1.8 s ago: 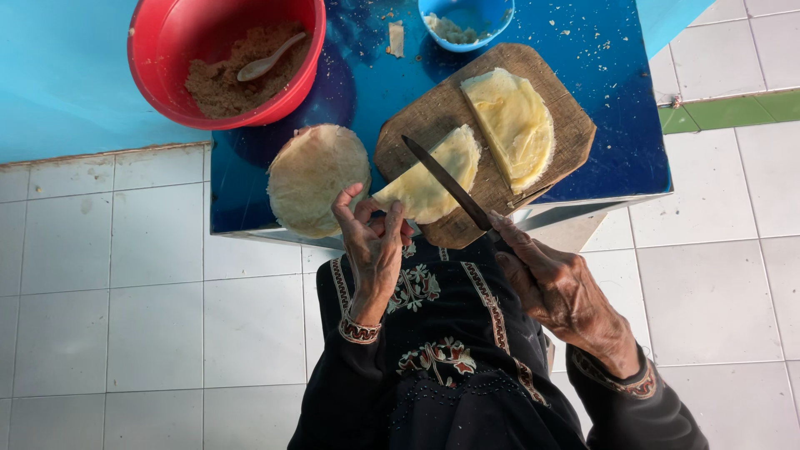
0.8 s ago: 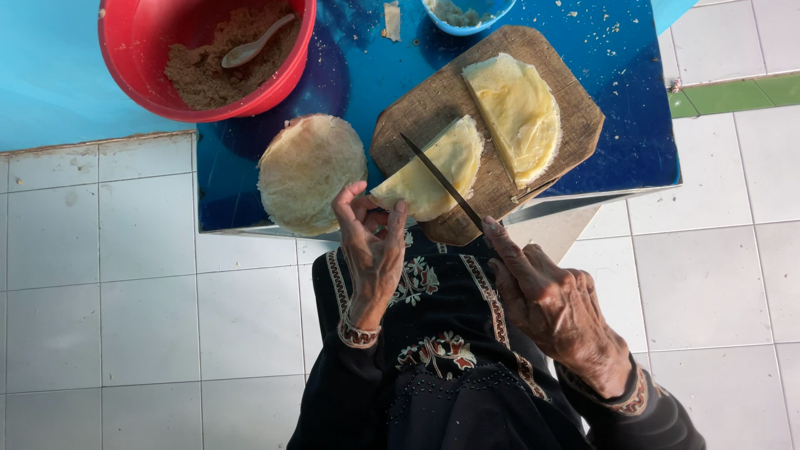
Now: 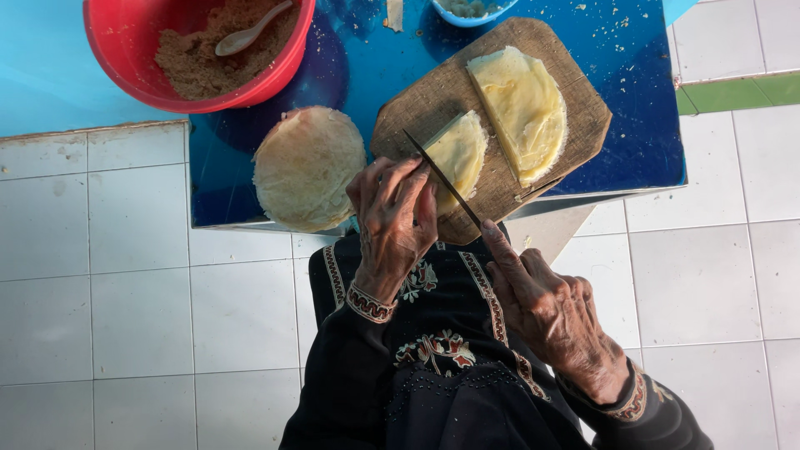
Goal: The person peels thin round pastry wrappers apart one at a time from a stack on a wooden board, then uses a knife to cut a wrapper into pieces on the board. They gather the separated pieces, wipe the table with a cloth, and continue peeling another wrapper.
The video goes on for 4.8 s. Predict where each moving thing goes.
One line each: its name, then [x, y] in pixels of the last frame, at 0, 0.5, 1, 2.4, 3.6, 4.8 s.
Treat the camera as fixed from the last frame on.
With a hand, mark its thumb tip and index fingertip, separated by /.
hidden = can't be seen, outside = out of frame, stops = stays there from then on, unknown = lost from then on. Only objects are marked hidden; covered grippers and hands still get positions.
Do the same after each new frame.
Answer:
kitchen knife: [468, 210] [470, 219] [453, 197] [497, 217] [541, 225] [560, 238]
smaller stack of cut yellow wrappers: [452, 162] [455, 166] [456, 159] [432, 169] [455, 159] [464, 154]
left hand: [430, 189]/[427, 167] [430, 194]/[426, 172] [432, 192]/[427, 172] [403, 187]/[366, 148] [443, 165]/[408, 138] [453, 157]/[432, 111]
right hand: [496, 274]/[491, 219] [497, 280]/[490, 225] [488, 268]/[480, 215] [588, 313]/[531, 272] [563, 286]/[559, 246] [582, 299]/[580, 260]

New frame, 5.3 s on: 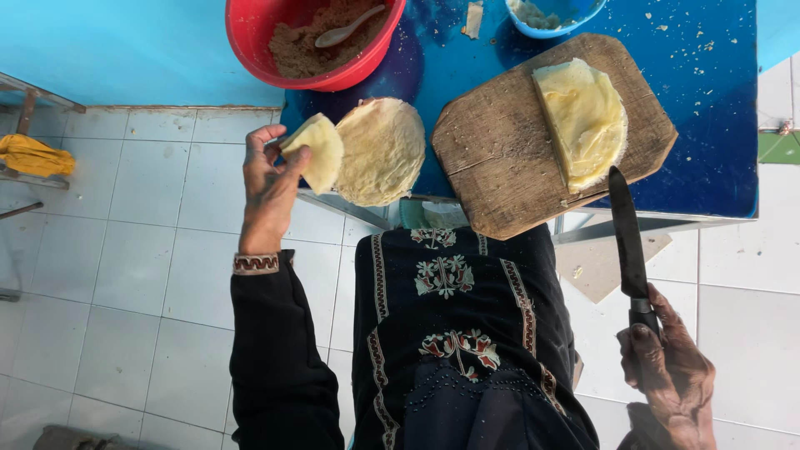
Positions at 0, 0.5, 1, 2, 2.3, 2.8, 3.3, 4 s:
kitchen knife: [632, 269] [649, 250] [622, 267] [639, 277] [631, 267] [608, 212] [522, 84] [589, 87]
larger stack of cut yellow wrappers: [582, 121] [582, 121] [572, 144] [533, 132] [501, 152] [507, 153] [495, 152] [510, 153]
left hand: [312, 148]/[287, 125] [322, 143]/[290, 121] [553, 118]/[591, 81] [516, 122]/[494, 109] [481, 143]/[461, 123] [472, 147]/[474, 117] [452, 154]/[469, 115] [479, 169]/[476, 123]
right hand: [638, 329]/[654, 295] [623, 317]/[658, 274] [604, 325]/[625, 299] [616, 333]/[635, 311] [608, 326]/[626, 299] [582, 278]/[619, 248] [535, 158]/[558, 125] [572, 160]/[595, 140]

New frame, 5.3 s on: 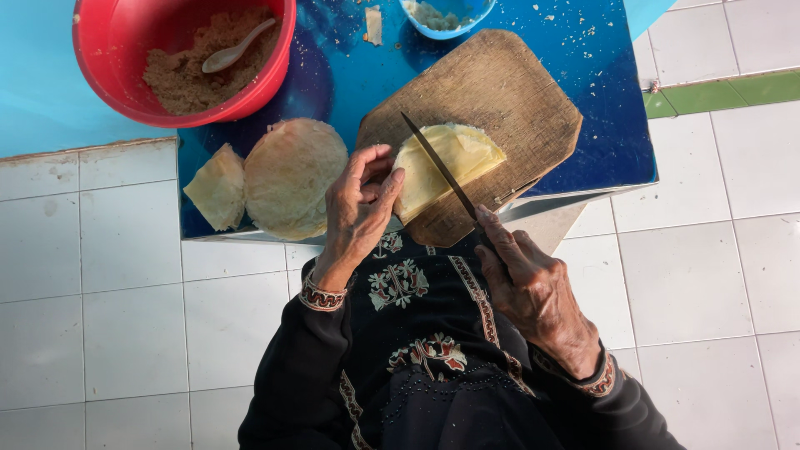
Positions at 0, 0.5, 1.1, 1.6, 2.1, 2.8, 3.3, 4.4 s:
kitchen knife: [462, 198] [463, 198] [462, 196] [458, 190] [471, 212] [546, 204] [550, 66] [566, 81]
larger stack of cut yellow wrappers: [444, 166] [454, 159] [458, 160] [460, 159] [459, 158] [446, 159] [441, 159] [456, 150]
left hand: [404, 170]/[387, 146] [430, 182]/[426, 150] [429, 188]/[435, 166] [430, 187]/[437, 167] [430, 184]/[433, 165] [421, 182]/[393, 155] [413, 179]/[392, 145] [456, 141]/[449, 93]
right hand: [482, 255]/[482, 205] [481, 256]/[479, 207] [486, 262]/[484, 207] [487, 255]/[480, 202] [499, 274]/[492, 225] [574, 268]/[584, 224] [574, 94]/[577, 73] [471, 141]/[475, 121]

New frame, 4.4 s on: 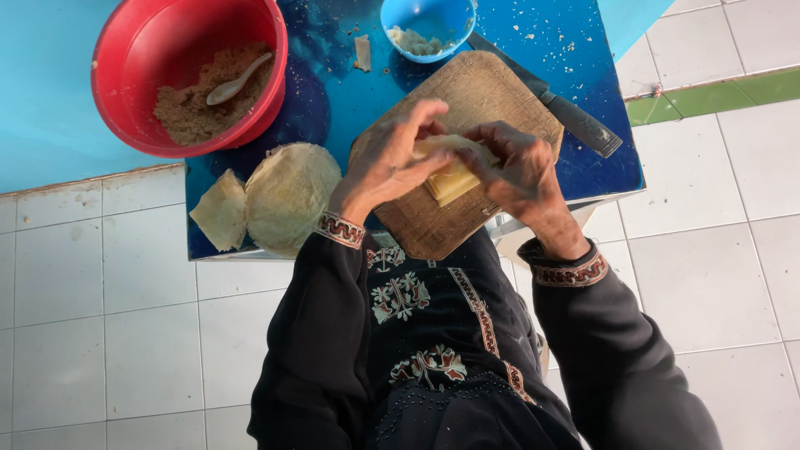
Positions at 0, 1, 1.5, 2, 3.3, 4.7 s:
smaller stack of cut yellow wrappers: [220, 211] [220, 211] [220, 211] [220, 211] [220, 211] [253, 206]
larger stack of cut yellow wrappers: [450, 165] [454, 167] [457, 179] [341, 215] [266, 222] outside
left hand: [449, 156]/[440, 111] [458, 177]/[450, 135] [465, 196]/[456, 159] [344, 229]/[338, 204] [275, 241]/[262, 217] [258, 209]/[233, 189]
right hand: [463, 156]/[467, 136] [471, 182]/[453, 167] [498, 202]/[474, 173] [481, 162]/[483, 149] [361, 222]/[344, 200] [602, 4]/outside

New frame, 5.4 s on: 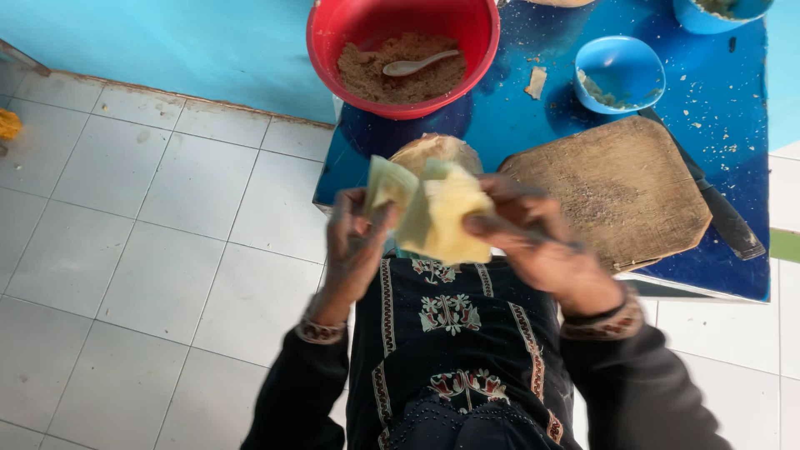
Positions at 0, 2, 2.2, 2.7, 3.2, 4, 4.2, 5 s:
larger stack of cut yellow wrappers: [452, 215] [365, 341] [347, 405] [313, 428] [337, 368] [474, 344] [497, 329] hidden
black-and-white striped plastic bag: hidden hidden [419, 215] [390, 334] [410, 347] [402, 349] [383, 341] [443, 320]
left hand: [390, 212]/[378, 192] [367, 336]/[371, 302] [375, 364]/[377, 330] [338, 388]/[339, 354] [338, 383]/[338, 338] [421, 390]/[387, 320] [363, 335]/[350, 315] outside/[461, 395]

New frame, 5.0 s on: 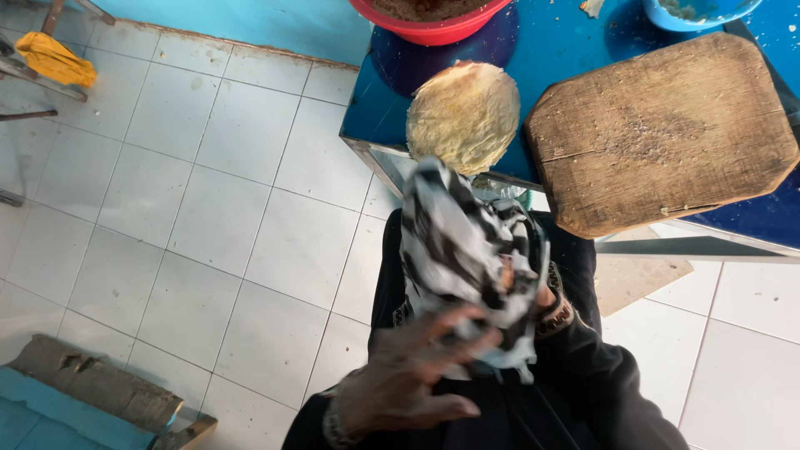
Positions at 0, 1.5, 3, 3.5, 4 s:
black-and-white striped plastic bag: [469, 265] [450, 266] hidden hidden hidden
left hand: [472, 399]/[479, 335] [386, 267]/[418, 248] [489, 88]/[439, 43] [506, 86]/[447, 32] [517, 70]/[481, 47]
right hand: [454, 283]/[445, 247] [537, 335]/[517, 293] unknown

